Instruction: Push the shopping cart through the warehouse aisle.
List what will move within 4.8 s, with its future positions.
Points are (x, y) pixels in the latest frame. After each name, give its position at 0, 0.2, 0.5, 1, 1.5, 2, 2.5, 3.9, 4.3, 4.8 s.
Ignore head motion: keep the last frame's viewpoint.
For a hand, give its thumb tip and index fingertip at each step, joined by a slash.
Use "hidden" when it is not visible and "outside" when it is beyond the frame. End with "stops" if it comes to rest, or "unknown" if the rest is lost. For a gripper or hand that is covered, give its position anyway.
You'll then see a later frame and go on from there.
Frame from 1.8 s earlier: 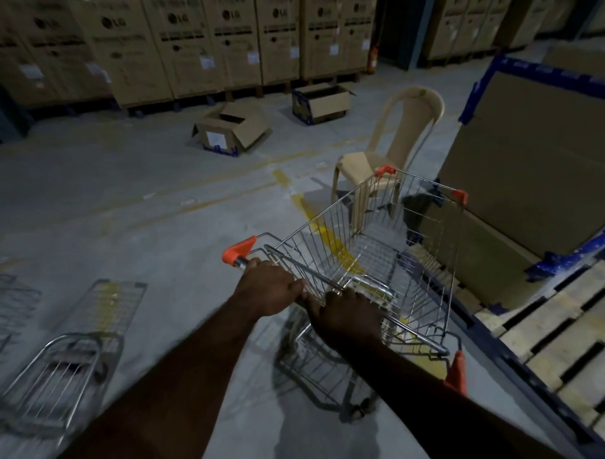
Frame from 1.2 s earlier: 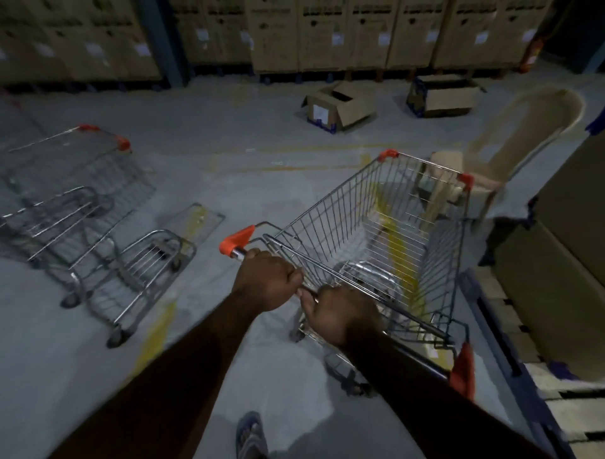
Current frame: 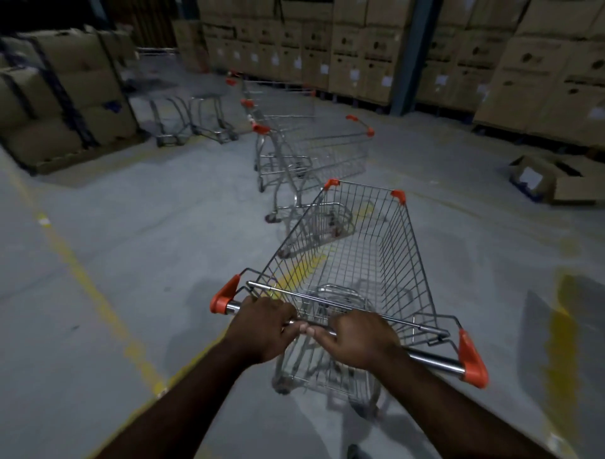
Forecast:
metal shopping cart with orange corners: (348, 270) (302, 268) (242, 268) (186, 245) (157, 203) (117, 165) (108, 131) (60, 90) (38, 83) outside
left hand: (305, 323)/(290, 318) (269, 341)/(241, 336) (215, 351)/(175, 360) (182, 305)/(141, 336) (149, 234)/(136, 274) (110, 193)/(106, 219) (98, 159)/(96, 175) (56, 107)/(58, 119) (38, 99)/(42, 112) outside/(4, 106)
right hand: (307, 328)/(331, 322) (269, 343)/(297, 334) (228, 351)/(257, 338) (223, 286)/(260, 279) (189, 229)/(224, 224) (147, 182)/(177, 187) (130, 146)/(155, 151) (78, 99)/(95, 104) (57, 92)/(73, 99) (17, 88)/(33, 96)

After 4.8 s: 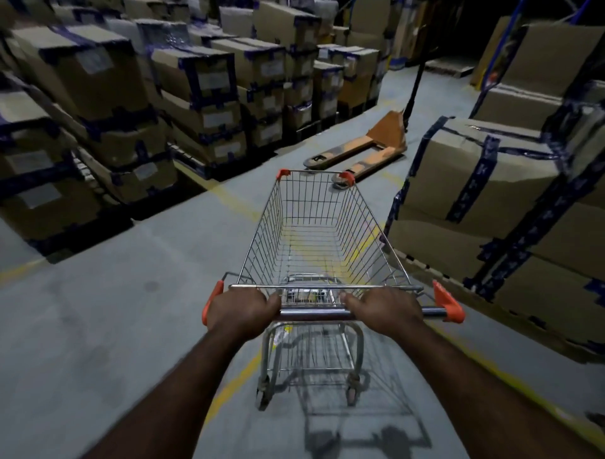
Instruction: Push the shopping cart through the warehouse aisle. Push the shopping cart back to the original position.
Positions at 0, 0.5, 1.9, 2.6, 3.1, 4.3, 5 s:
metal shopping cart with orange corners: (312, 254) (316, 179) (245, 104) (242, 90) (237, 95) hidden hidden
left hand: (276, 288)/(255, 315) (301, 211)/(290, 234) (262, 128)/(263, 125) (254, 117)/(249, 117) (180, 115)/(152, 96) unknown
right hand: (341, 292)/(368, 313) (347, 203)/(363, 215) (263, 124)/(269, 134) (244, 112)/(246, 117) (184, 105)/(175, 105) unknown

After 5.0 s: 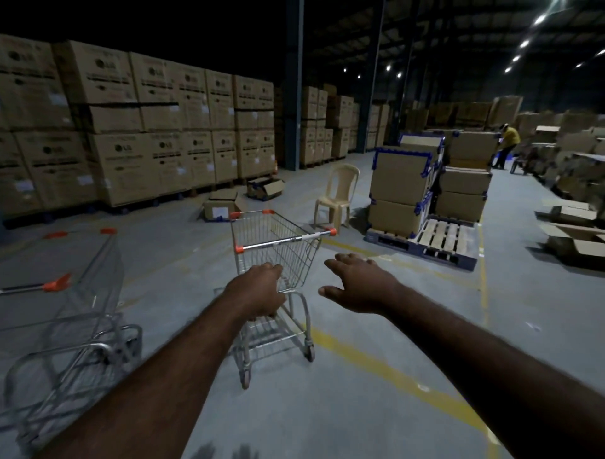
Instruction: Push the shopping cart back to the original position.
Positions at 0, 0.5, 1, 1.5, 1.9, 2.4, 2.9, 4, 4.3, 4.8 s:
metal shopping cart with orange corners: (274, 257) (274, 257) (261, 258) (268, 259) (285, 255) (314, 258) (352, 268) (443, 303) (469, 317) (516, 355)
left hand: (285, 292)/(279, 262) (276, 247)/(273, 234) (276, 240)/(269, 246) (269, 231)/(262, 238) (268, 227)/(264, 231) (282, 228)/(280, 231) (307, 233)/(308, 235) (381, 250)/(384, 251) (398, 253)/(403, 258) (425, 263)/(436, 272)
right hand: (320, 286)/(326, 256) (298, 233)/(304, 221) (288, 233)/(294, 232) (284, 231)/(294, 233) (283, 230)/(296, 232) (299, 232)/(312, 237) (324, 241)/(340, 249) (395, 264)/(413, 281) (412, 270)/(435, 288) (434, 282)/(455, 308)

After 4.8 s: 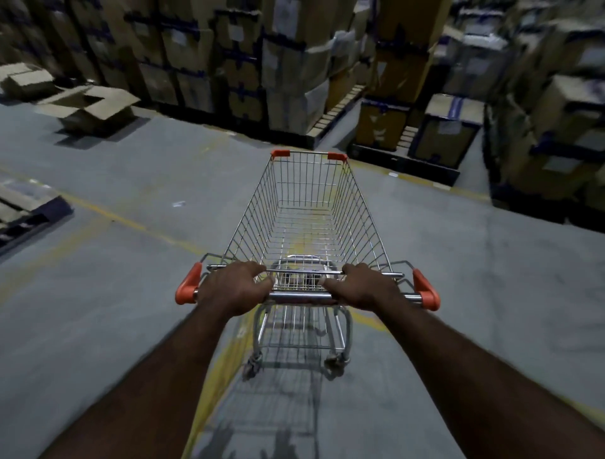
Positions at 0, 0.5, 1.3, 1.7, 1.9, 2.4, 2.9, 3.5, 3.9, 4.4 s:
metal shopping cart with orange corners: (304, 237) (378, 241) (552, 288) outside outside outside outside outside outside outside
left hand: (274, 276)/(263, 264) (335, 267)/(329, 255) (481, 296)/(465, 282) (585, 293)/(555, 278) outside/(592, 273) outside outside outside outside outside
right hand: (319, 279)/(345, 269) (380, 287)/(410, 287) (539, 339)/(563, 354) outside outside outside outside outside outside outside

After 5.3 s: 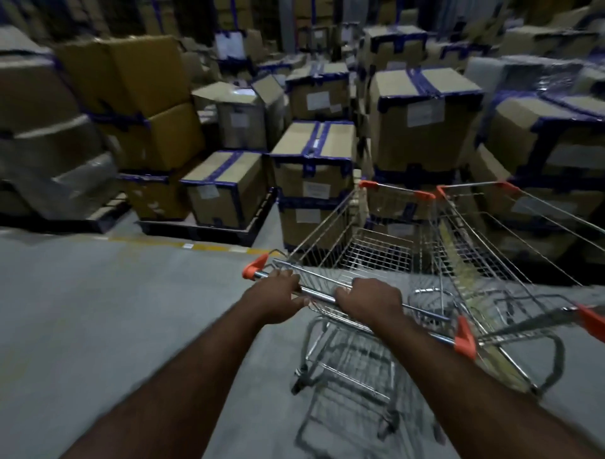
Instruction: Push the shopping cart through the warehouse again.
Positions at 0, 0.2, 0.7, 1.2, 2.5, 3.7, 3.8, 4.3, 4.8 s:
left hand: (308, 298)/(299, 287) (260, 287)/(251, 256) outside unknown
right hand: (336, 285)/(355, 287) (269, 272)/(291, 271) outside unknown

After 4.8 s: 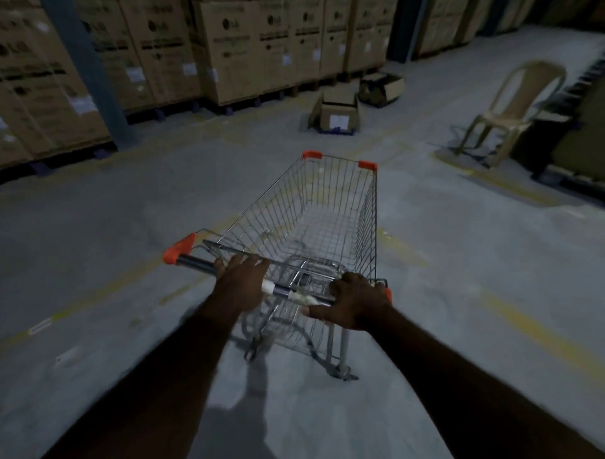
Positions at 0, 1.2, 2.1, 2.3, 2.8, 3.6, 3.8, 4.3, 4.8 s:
metal shopping cart with orange corners: (312, 235) (479, 273) outside outside outside outside outside hidden hidden
left hand: (262, 290)/(268, 258) (399, 300)/(421, 271) outside outside outside outside outside unknown
right hand: (301, 310)/(331, 288) (440, 320)/(475, 330) outside outside outside outside outside unknown

